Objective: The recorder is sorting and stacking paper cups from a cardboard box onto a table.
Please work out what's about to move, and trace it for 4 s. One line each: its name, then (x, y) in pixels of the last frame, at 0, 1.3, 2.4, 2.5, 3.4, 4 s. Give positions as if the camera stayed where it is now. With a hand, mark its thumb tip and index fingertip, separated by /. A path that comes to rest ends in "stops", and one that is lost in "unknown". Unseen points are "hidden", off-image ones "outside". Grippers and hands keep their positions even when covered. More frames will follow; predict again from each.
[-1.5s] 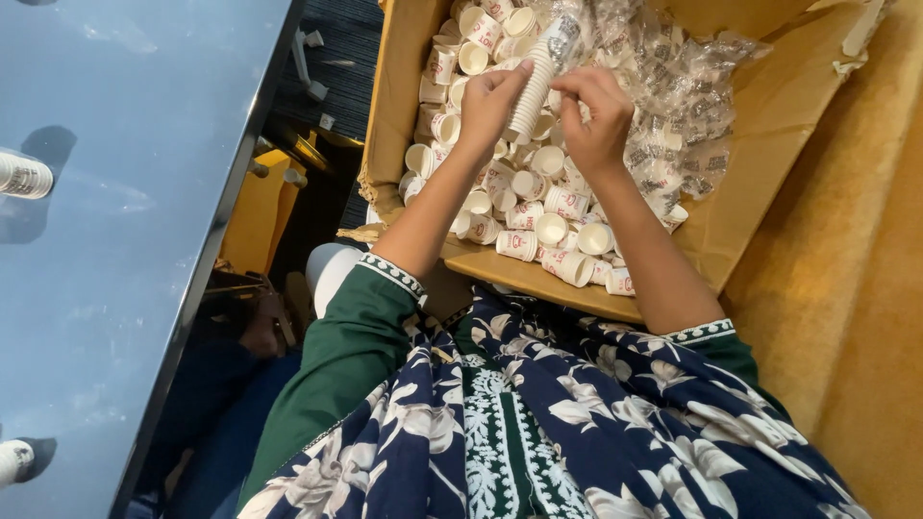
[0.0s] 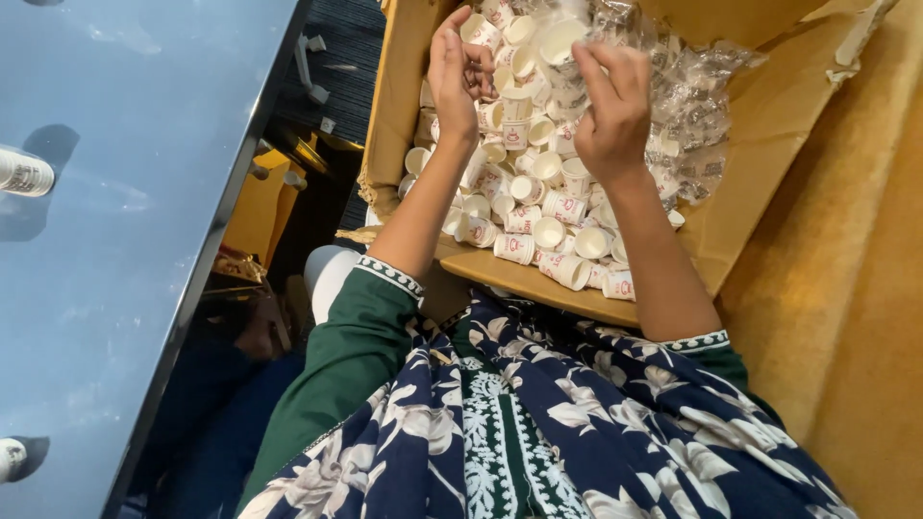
plastic-wrapped stack of paper cups: (565, 46) (556, 91) (559, 91) (558, 92) (536, 110) (483, 58)
left hand: (448, 31)/(466, 6) (528, 61)/(524, 61) (521, 100)/(540, 64) (524, 92)/(540, 66) (525, 103)/(543, 62) (502, 71)/(483, 44)
right hand: (609, 99)/(578, 45) (545, 118)/(577, 34) (561, 114)/(590, 31) (560, 111)/(590, 28) (553, 120)/(545, 75) (521, 142)/(529, 121)

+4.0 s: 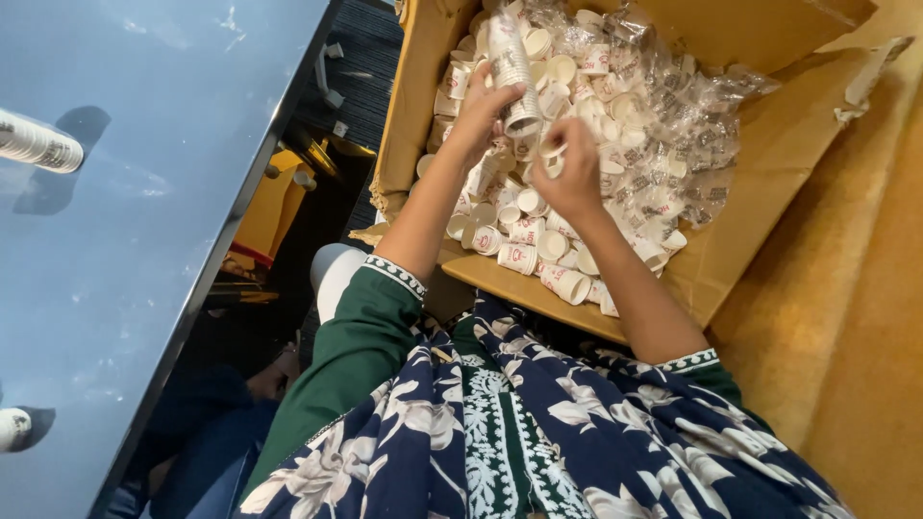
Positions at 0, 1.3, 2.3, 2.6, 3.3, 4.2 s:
plastic-wrapped stack of paper cups: (512, 72) outside (25, 146) stops
cardboard box of paper cups: (617, 161) (617, 161) (614, 150) (617, 141) (617, 175) (608, 178)
left hand: (526, 86)/(509, 60) (40, 127)/outside (428, 149)/(422, 104) (420, 157)/(414, 111) (419, 156)/(413, 111) (416, 164)/(409, 117)
right hand: (539, 156)/(548, 137) (480, 253)/(469, 220) (493, 208)/(488, 185) (488, 45)/(491, 31) (548, 180)/(568, 162) (515, 120)/(507, 126)

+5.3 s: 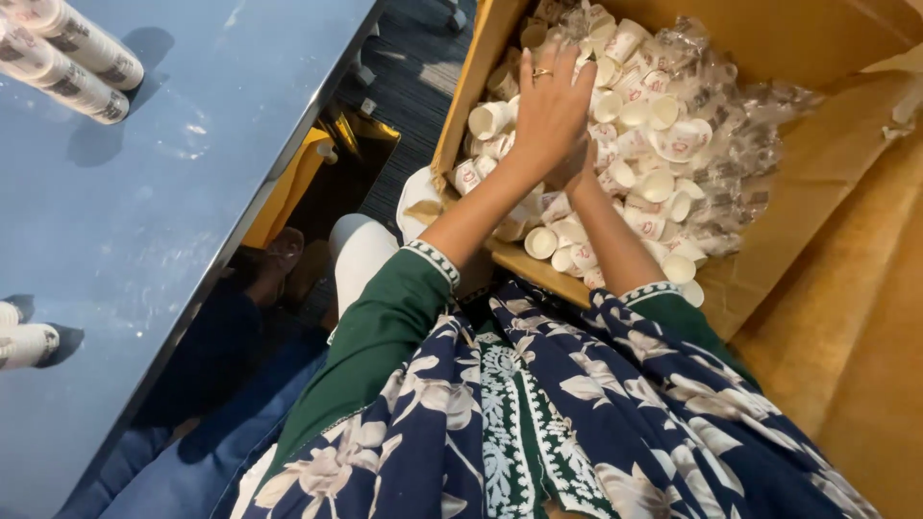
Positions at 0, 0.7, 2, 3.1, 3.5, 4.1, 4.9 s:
stack of white paper cups with red logos: hidden (579, 113) (545, 79) (571, 105) (551, 94) (592, 102) (582, 105)
left hand: (580, 117)/(590, 66) (552, 83)/(550, 80) (557, 81)/(548, 56) (558, 90)/(573, 96) (559, 79)/(558, 84) (588, 82)/(597, 80) (595, 91)/(590, 94)
right hand: (530, 154)/(546, 124) (555, 135)/(581, 102) (562, 165)/(561, 125) (575, 116)/(580, 74) (584, 142)/(582, 122) (590, 123)/(626, 42) (611, 114)/(617, 109)

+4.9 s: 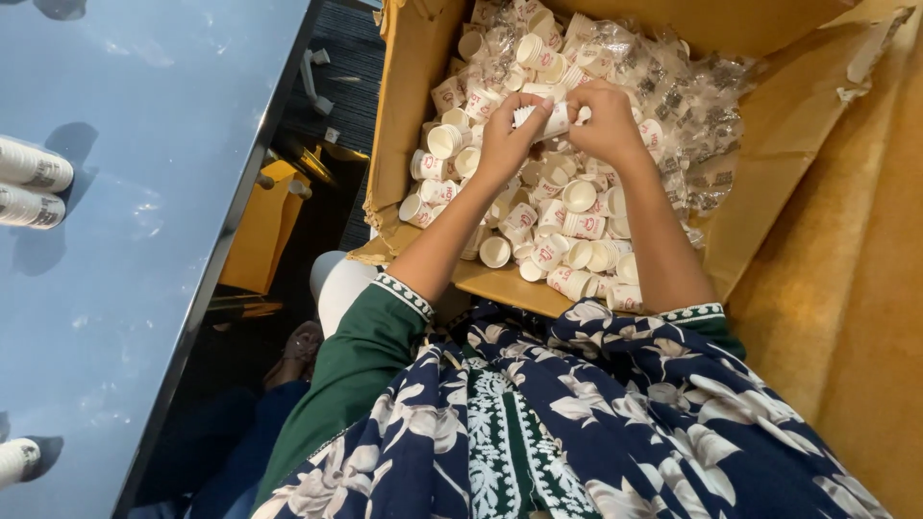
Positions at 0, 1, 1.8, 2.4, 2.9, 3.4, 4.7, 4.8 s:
stack of white paper cups with red logos: (541, 118) (528, 96) (534, 99) (520, 86) (533, 107) (519, 85) (498, 105) (500, 103)
left hand: (548, 104)/(545, 107) (537, 95)/(533, 89) (538, 103)/(536, 89) (524, 90)/(522, 80) (543, 118)/(540, 103) (527, 84)/(523, 71) (510, 102)/(504, 92) (510, 101)/(502, 88)
right hand: (572, 121)/(576, 115) (584, 100)/(584, 73) (575, 81)/(582, 69) (550, 132)/(557, 134) (573, 79)/(588, 79) (594, 91)/(594, 48) (516, 129)/(521, 125) (541, 112)/(543, 66)

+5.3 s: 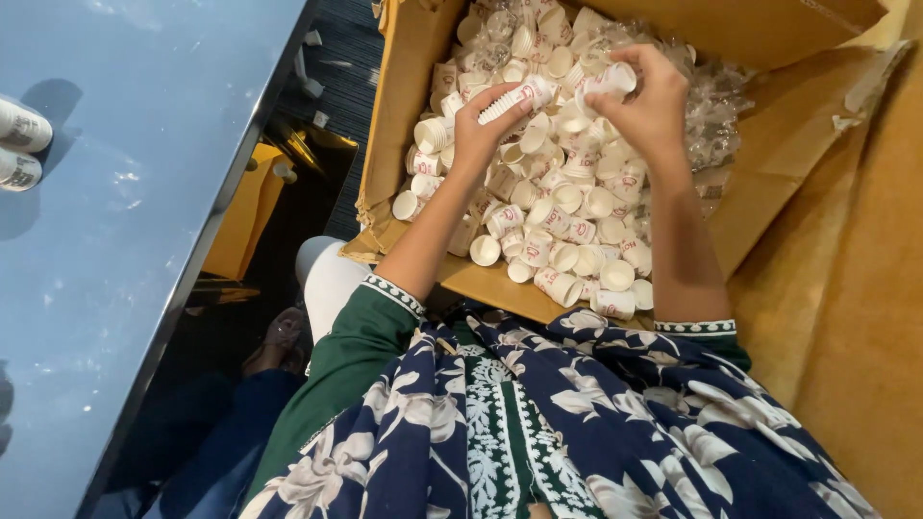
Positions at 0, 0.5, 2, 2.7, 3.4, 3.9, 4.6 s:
stack of white paper cups with red logos: (516, 101) (527, 108) (535, 121) (533, 113) (541, 127) (529, 121) (532, 120)
left hand: (525, 105)/(521, 88) (533, 111)/(532, 95) (542, 121)/(541, 112) (534, 123)/(537, 112) (552, 138)/(548, 131) (542, 131)/(539, 124) (538, 127)/(532, 113)
right hand: (593, 95)/(614, 54) (591, 91)/(604, 50) (558, 122)/(605, 36) (589, 81)/(591, 83) (571, 134)/(581, 128) (575, 116)/(581, 110) (588, 92)/(597, 38)

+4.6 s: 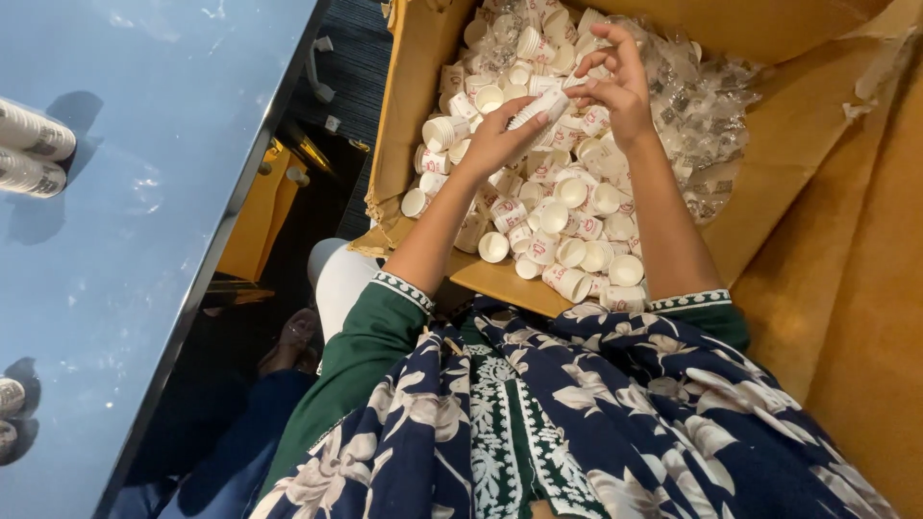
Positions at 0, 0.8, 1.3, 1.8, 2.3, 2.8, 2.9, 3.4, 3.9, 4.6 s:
stack of white paper cups with red logos: (539, 110) (537, 106) (548, 117) (556, 111) (548, 118) (549, 121) (552, 121) (553, 128) (537, 119) (554, 122)
left hand: (545, 116)/(540, 102) (539, 111)/(538, 108) (545, 115)/(553, 108) (549, 112)/(554, 109) (546, 122)/(539, 128) (556, 130)/(554, 126) (555, 131)/(556, 126) (560, 122)/(562, 132) (536, 101)/(546, 107) (566, 117)/(564, 109)
right hand: (596, 80)/(605, 24) (596, 142)/(592, 119) (640, 58)/(621, 56) (592, 78)/(570, 80) (594, 137)/(605, 131) (589, 127)/(582, 35) (581, 131)/(602, 28) (603, 60)/(577, 51) (597, 157)/(599, 133) (585, 83)/(559, 81)

